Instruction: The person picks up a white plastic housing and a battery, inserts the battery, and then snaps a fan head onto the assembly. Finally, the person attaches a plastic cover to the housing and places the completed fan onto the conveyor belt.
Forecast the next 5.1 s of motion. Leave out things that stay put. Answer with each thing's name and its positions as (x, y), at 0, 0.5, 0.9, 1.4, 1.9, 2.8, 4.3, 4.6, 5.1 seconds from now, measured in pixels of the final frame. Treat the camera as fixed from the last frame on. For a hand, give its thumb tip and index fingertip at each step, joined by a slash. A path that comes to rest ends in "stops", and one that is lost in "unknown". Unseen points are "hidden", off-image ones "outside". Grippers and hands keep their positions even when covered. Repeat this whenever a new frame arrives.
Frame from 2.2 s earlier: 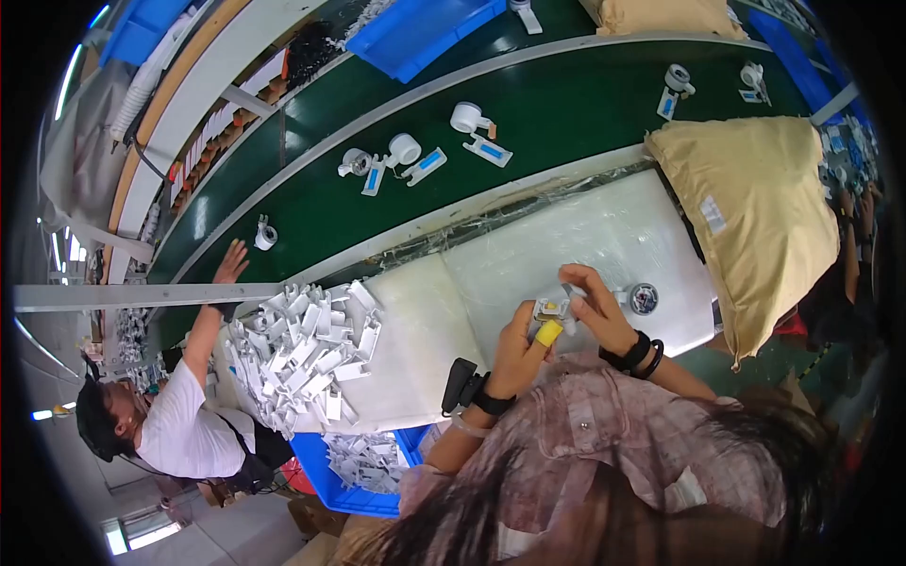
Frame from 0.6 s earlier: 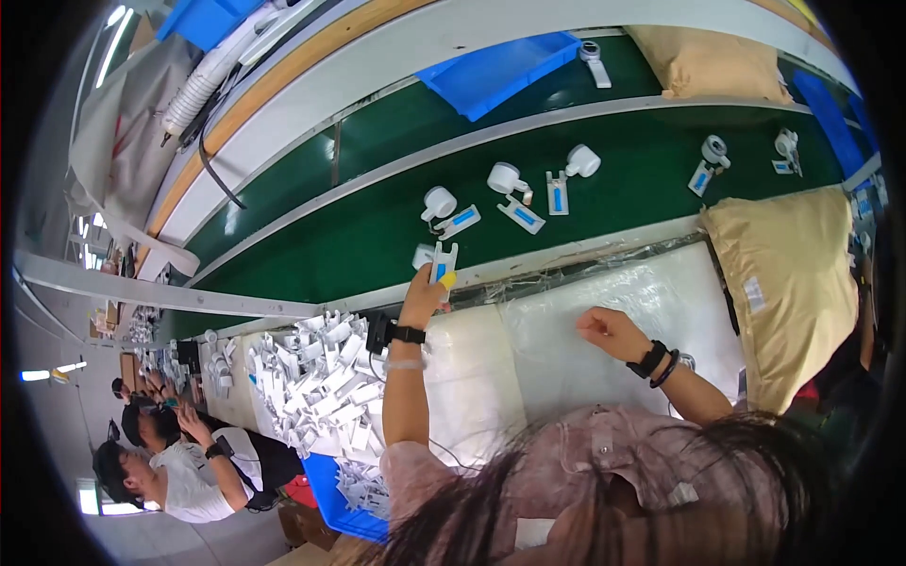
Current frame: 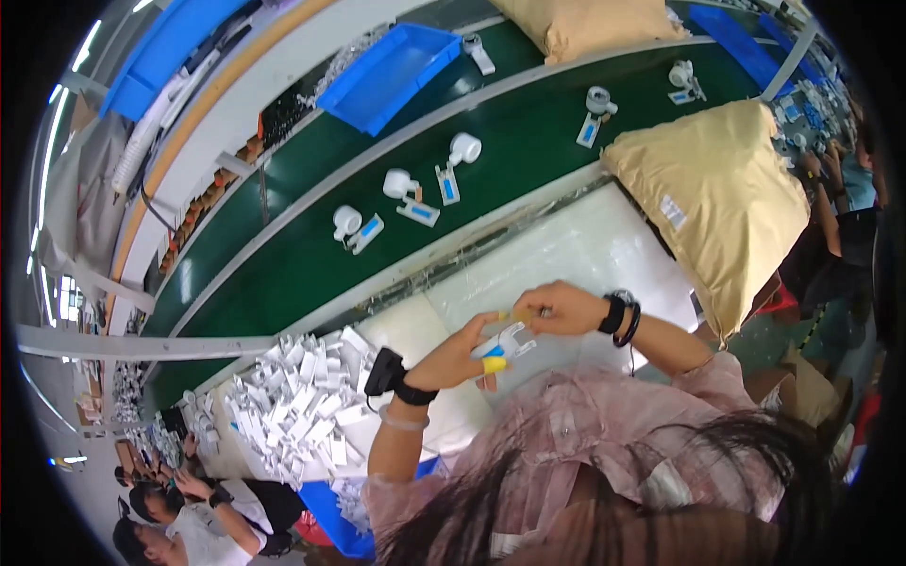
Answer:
white fan assembly with blue battery: (503, 344) (502, 333) (529, 339) (527, 339) (536, 337) (546, 336) (463, 222) (420, 182) (420, 182)
white fan assembly with blue battery: (355, 228) (355, 228) (355, 228) (355, 228) (355, 228) (355, 228) (355, 228) (355, 228) (294, 262)
left hand: (502, 361)/(504, 320) (503, 341)/(499, 322) (529, 336)/(536, 324) (522, 338)/(529, 318) (535, 353)/(539, 328) (544, 352)/(545, 331) (335, 301)/(333, 301) (304, 286)/(307, 299) (293, 266)/(295, 265)
right hand: (530, 329)/(518, 317) (545, 345)/(535, 345) (553, 320)/(556, 315) (559, 331)/(558, 324) (558, 340)/(559, 335) (559, 339)/(559, 332) (484, 217)/(484, 211) (471, 213)/(460, 202) (509, 273)/(501, 269)

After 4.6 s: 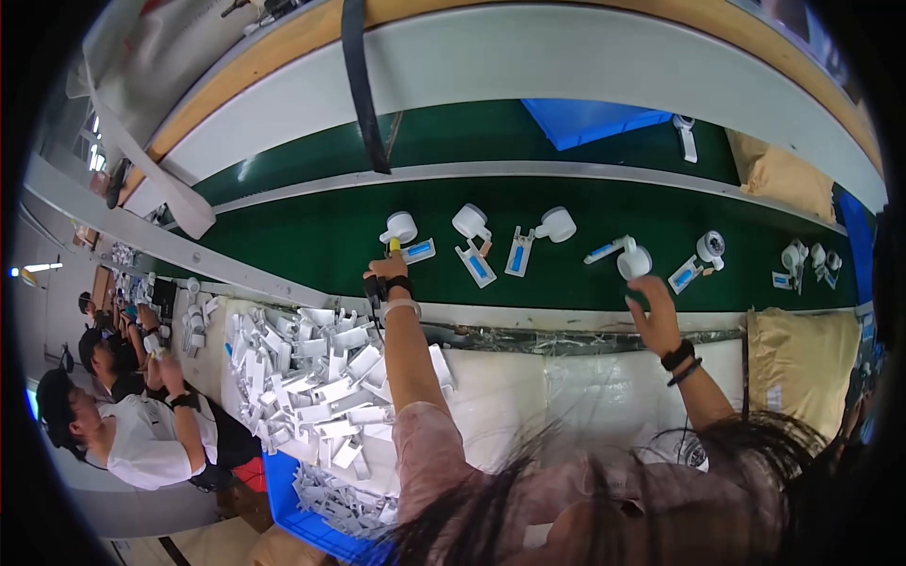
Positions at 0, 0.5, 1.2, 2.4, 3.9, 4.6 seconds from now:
white fan assembly with blue battery: (408, 239) (423, 247) (601, 467) (534, 443) (539, 458) (545, 455)
left hand: (391, 250)/(385, 265) (401, 232)/(403, 232) (610, 478)/(623, 458) (530, 450)/(543, 427) (540, 465)/(549, 440) (542, 459)/(551, 433)
right hand: (635, 302)/(634, 287) (635, 380)/(632, 374) (641, 475)/(640, 467) (554, 454)/(554, 455) stops

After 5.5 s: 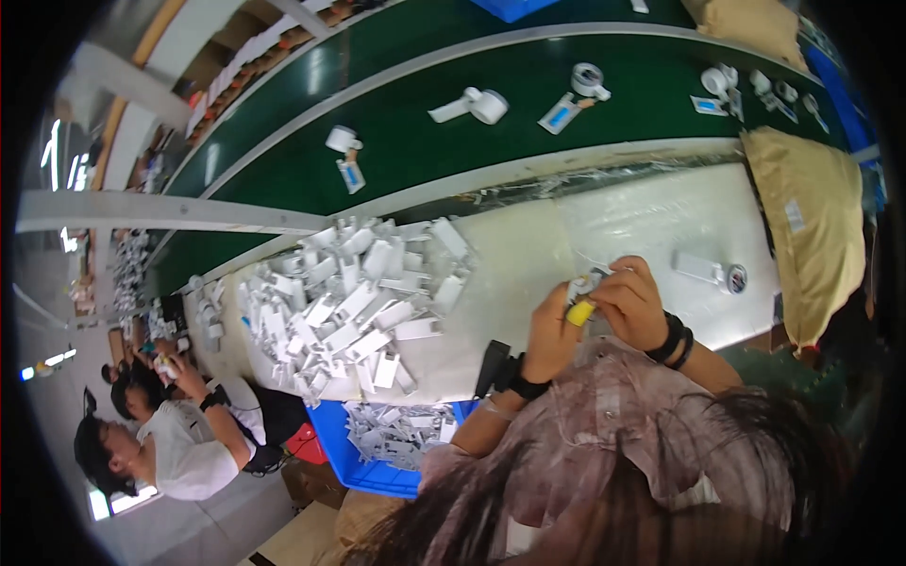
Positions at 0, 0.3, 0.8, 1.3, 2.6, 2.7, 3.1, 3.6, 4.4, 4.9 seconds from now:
white fan assembly with blue battery: (583, 291) (559, 293) (547, 287) (528, 276) (359, 147) stops
white fan assembly with blue battery: (345, 156) (345, 156) (345, 156) (345, 156) (322, 155) (368, 166) (548, 257) (615, 311) (641, 348) (655, 345)
left hand: (582, 300)/(584, 280) (567, 303)/(573, 289) (564, 304)/(568, 281) (544, 289)/(547, 273) (336, 166)/(342, 159) (374, 184)/(391, 182) (530, 250)/(538, 241) (576, 291)/(581, 269) (610, 331)/(614, 304) (616, 335)/(625, 312)
right hand: (595, 302)/(595, 294) (583, 301)/(582, 293) (573, 303)/(573, 297) (557, 285)/(554, 279) (548, 267)/(540, 261) (550, 258)/(541, 243) (574, 284)/(571, 287) (616, 316)/(616, 312) (640, 324)/(643, 322) (641, 326)/(646, 324)

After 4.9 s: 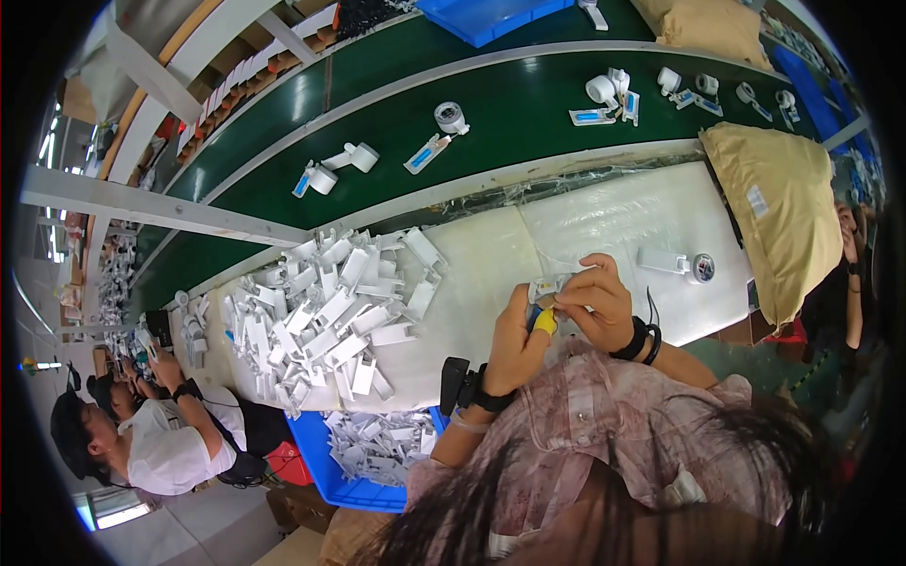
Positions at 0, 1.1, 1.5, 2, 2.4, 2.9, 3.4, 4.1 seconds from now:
white fan assembly with blue battery: (545, 297) (536, 265) (510, 151) (481, 98) stops
white fan assembly with blue battery: (439, 136) (439, 136) (439, 136) (418, 118) (531, 191) (597, 259) (616, 297) (585, 260)
left hand: (541, 317)/(547, 295) (525, 276)/(530, 265) (428, 184)/(413, 167) (416, 171)/(408, 165) (501, 251)/(509, 234) (543, 282)/(546, 253) (549, 301)/(556, 267) (552, 292)/(550, 263)
right hand: (561, 304)/(562, 299) (555, 266)/(557, 264) (522, 156)/(524, 153) (513, 197)/(503, 172) (520, 251)/(512, 237) (568, 300)/(556, 301) (583, 318)/(580, 326) (584, 276)/(585, 268)

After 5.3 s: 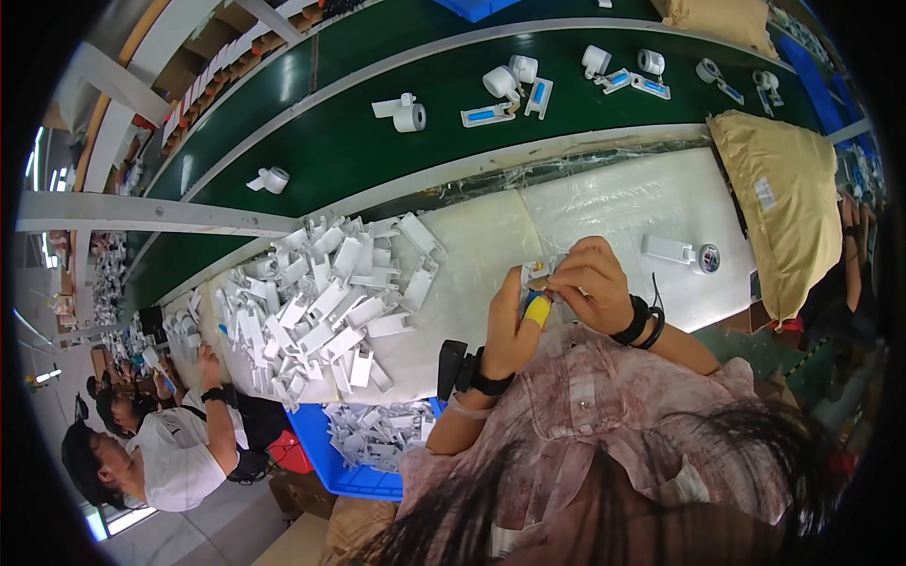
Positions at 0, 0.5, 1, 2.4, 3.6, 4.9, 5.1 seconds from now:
white fan assembly with blue battery: (538, 283) (533, 276) (522, 249) (350, 154) (267, 184) stops
white fan assembly with blue battery: (494, 98) (494, 98) (494, 98) (494, 98) (478, 260) (515, 261) (518, 258)
left hand: (537, 302)/(543, 273) (540, 288)/(541, 274) (532, 281)/(538, 267) (359, 177)/(344, 165) (526, 294)/(524, 247) (537, 289)/(532, 246) (543, 287)/(531, 242)
right hand: (557, 285)/(557, 278) (556, 284)/(555, 280) (548, 278)/(546, 269) (493, 148)/(478, 133) (560, 294)/(540, 292) (555, 276)/(553, 269) (557, 276)/(555, 269)

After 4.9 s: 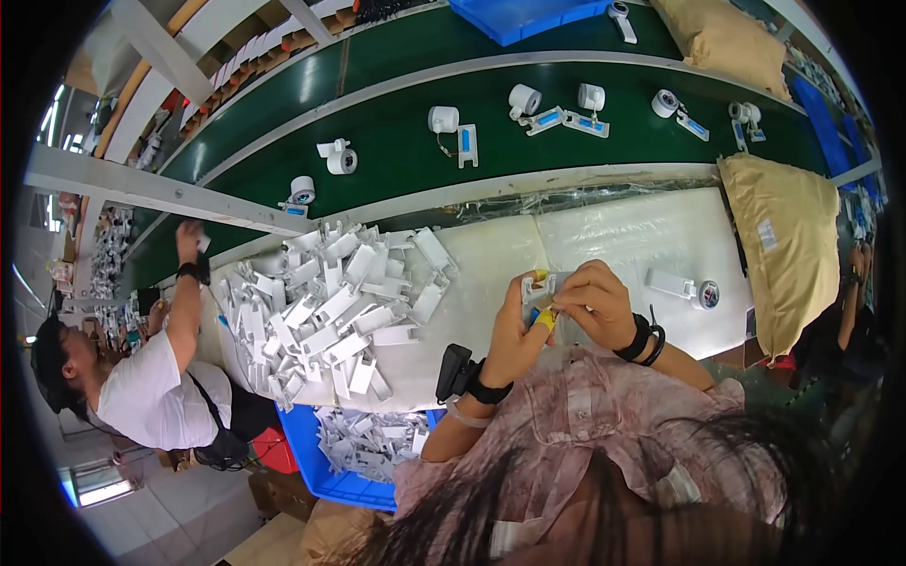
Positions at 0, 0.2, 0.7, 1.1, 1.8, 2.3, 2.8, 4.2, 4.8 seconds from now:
white fan assembly with blue battery: (539, 294) (542, 293) (550, 294) (553, 293) (566, 291) (578, 292) (564, 274) (345, 147) (345, 147)
white fan assembly with blue battery: (456, 133) (456, 133) (456, 133) (456, 133) (456, 133) (456, 133) (456, 133) (524, 106) (662, 244)
left hand: (542, 318)/(541, 277) (548, 316)/(541, 273) (549, 320)/(545, 278) (548, 316)/(548, 276) (563, 312)/(560, 279) (569, 306)/(569, 280) (537, 289)/(534, 253) (506, 203)/(520, 189) (578, 266)/(586, 263)
right hand: (561, 307)/(560, 301) (563, 308)/(562, 301) (565, 306)/(565, 299) (570, 305)/(570, 298) (576, 304)/(577, 298) (584, 304)/(584, 298) (575, 290)/(577, 279) (583, 249)/(577, 235) (601, 270)/(597, 264)

